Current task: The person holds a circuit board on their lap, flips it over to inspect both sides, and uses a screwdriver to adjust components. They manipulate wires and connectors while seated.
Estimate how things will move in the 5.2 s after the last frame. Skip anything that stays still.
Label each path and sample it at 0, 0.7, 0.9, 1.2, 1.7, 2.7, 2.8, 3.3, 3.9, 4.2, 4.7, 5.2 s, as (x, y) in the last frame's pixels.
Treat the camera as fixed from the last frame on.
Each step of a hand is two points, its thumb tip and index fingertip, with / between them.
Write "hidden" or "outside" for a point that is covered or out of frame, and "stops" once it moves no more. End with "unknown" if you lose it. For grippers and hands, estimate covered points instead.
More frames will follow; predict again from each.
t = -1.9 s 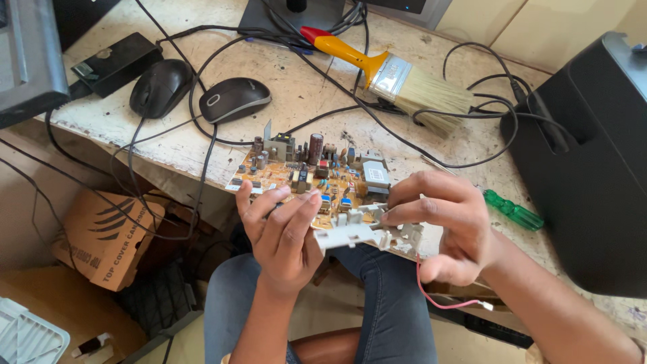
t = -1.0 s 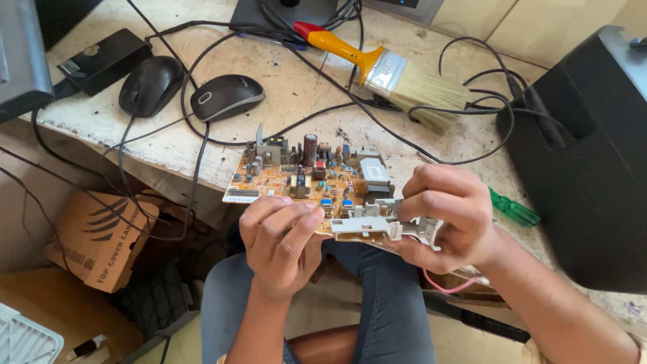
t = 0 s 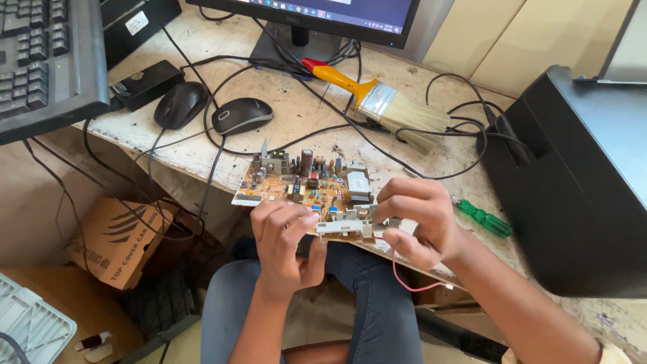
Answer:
white plastic bracket: (352, 226) (351, 229) (350, 227) (356, 218) (361, 211) (350, 227) (350, 227) (350, 230) (367, 209) (370, 206) (367, 209) (358, 208)
left hand: (322, 233)/(313, 216) (323, 229)/(322, 228) (323, 225)/(320, 227) (325, 225)/(322, 222) (325, 226)/(319, 225) (319, 223)/(316, 217) (320, 221)/(315, 217) (325, 221)/(316, 221) (328, 218)/(319, 207) (331, 219)/(322, 209) (332, 220)/(323, 213) (333, 220)/(326, 214)
right hand: (389, 235)/(381, 219) (366, 245)/(372, 216) (365, 248)/(376, 214) (412, 192)/(382, 188) (375, 235)/(373, 187) (362, 244)/(373, 207) (362, 246)/(371, 208) (359, 249)/(367, 231) (370, 230)/(380, 205) (381, 236)/(379, 202) (386, 223)/(382, 202) (380, 215)/(373, 200)

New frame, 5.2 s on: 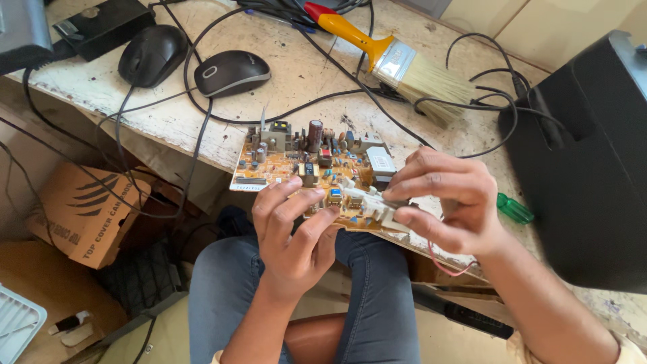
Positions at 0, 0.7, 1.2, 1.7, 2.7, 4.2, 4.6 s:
orange circuit board with red wire: (314, 175) (314, 175) (311, 174) (312, 175) (308, 172) (311, 165) (297, 170)
white plastic bracket: (374, 204) (362, 212) (353, 215) (353, 215) (346, 211) (367, 180) (338, 202)
left hand: (341, 215)/(333, 209) (332, 211)/(327, 216) (326, 209)/(316, 218) (330, 213)/(313, 218) (324, 212)/(295, 225) (352, 219)/(331, 217) (328, 236)/(327, 189)
right hand: (401, 214)/(394, 196) (386, 258)/(393, 203) (377, 253)/(388, 213) (379, 240)/(390, 210) (366, 233)/(386, 213) (389, 203)/(408, 174) (372, 244)/(374, 209)

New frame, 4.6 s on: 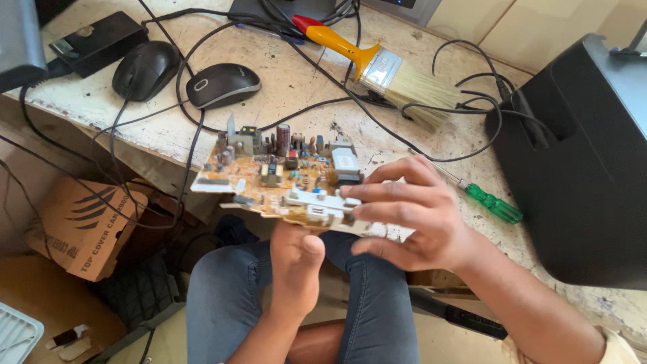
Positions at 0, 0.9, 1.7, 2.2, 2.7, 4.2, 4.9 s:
orange circuit board with red wire: (282, 177) (325, 175) (361, 154) (367, 155) (349, 159) (346, 168) (349, 170)
white plastic bracket: (321, 206) (303, 218) (298, 209) (296, 234) (299, 244) (318, 197) (312, 203)
left hand: (314, 239)/(316, 195) (303, 227)/(316, 199) (303, 218)/(296, 186) (308, 219)/(291, 180) (293, 199)/(283, 179) (292, 198)/(301, 223) (312, 204)/(304, 234)
right hand: (356, 246)/(356, 212) (356, 242)/(340, 205) (357, 233)/(332, 214) (365, 235)/(336, 211) (356, 234)/(338, 201) (340, 238)/(319, 210) (340, 240)/(328, 195)

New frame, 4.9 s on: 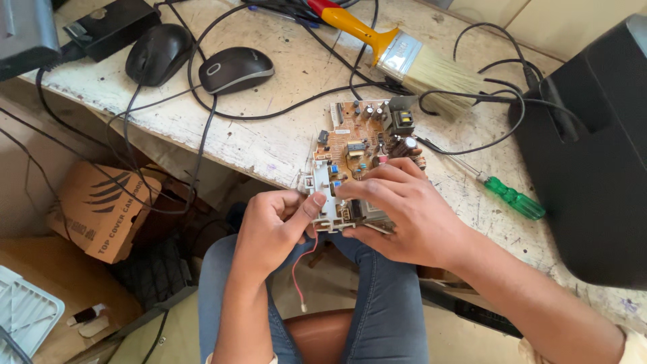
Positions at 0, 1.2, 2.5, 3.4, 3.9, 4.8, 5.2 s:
white plastic bracket: (322, 195) (324, 199) (330, 205) stops
left hand: (323, 196)/(314, 227) (323, 202)/(314, 236) (325, 207)/(320, 228) (325, 206)/(326, 228) (320, 203)/(319, 237) (332, 203)/(327, 231) (330, 203)/(333, 224)
right hand: (351, 235)/(340, 188) (350, 238)/(340, 201) (358, 246)/(348, 208) (361, 246)/(350, 208) (360, 249)/(350, 207) (355, 249)/(351, 211) (363, 246)/(348, 211)

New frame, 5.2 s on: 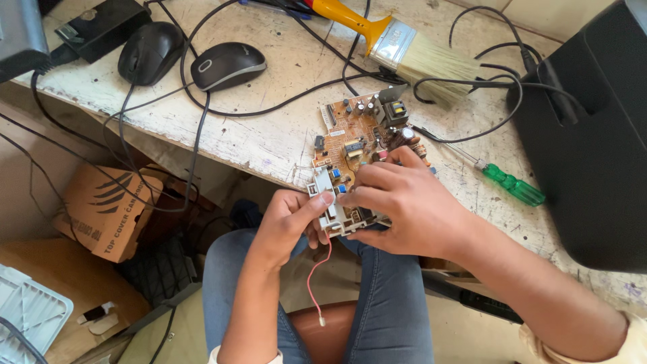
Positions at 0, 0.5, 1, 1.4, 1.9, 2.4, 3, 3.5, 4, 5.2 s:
left hand: (326, 198)/(331, 219) (323, 197)/(323, 226) (325, 194)/(326, 225) (333, 209)/(329, 225) (334, 211)/(334, 223) (331, 210)/(333, 219) (290, 196)/(288, 193) (323, 201)/(336, 189) (323, 205)/(333, 187) (323, 211)/(338, 203)
right hand: (359, 240)/(342, 205) (350, 243)/(341, 205) (351, 241)/(340, 207) (355, 239)/(351, 215) (355, 238)/(343, 206) (355, 240)/(338, 204) (363, 231)/(336, 201) (360, 219)/(343, 187) (356, 226)/(342, 183) (358, 232)/(351, 204)

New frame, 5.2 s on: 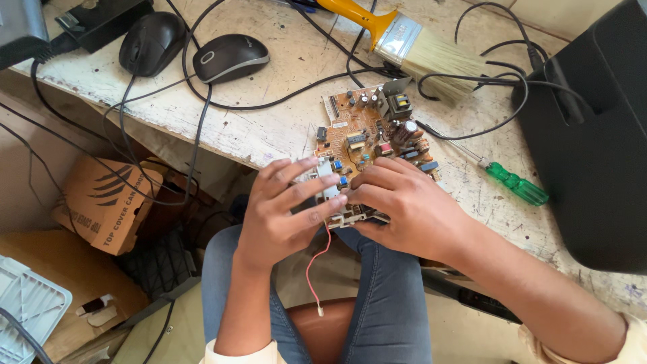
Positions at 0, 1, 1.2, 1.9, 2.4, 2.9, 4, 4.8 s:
orange circuit board with red wire: (365, 155) (360, 153) (358, 154) (360, 151) (357, 134) (374, 115) (385, 106) (382, 108)
white plastic bracket: (332, 192) (329, 198) (327, 196) (328, 192) (325, 172) (343, 146) (363, 127) (356, 132)
left hand: (327, 208)/(342, 200) (327, 200)/(331, 191) (308, 193)/(317, 188) (321, 202)/(331, 192) (322, 173)/(309, 147) (342, 165)/(322, 121) (346, 146)/(344, 113) (365, 153)/(337, 121)
right hand: (361, 230)/(355, 201) (357, 217)/(343, 188) (351, 214)/(348, 181) (349, 218)/(352, 175) (365, 188)/(383, 155) (396, 143)/(412, 105) (411, 125)/(429, 89) (400, 133)/(420, 95)

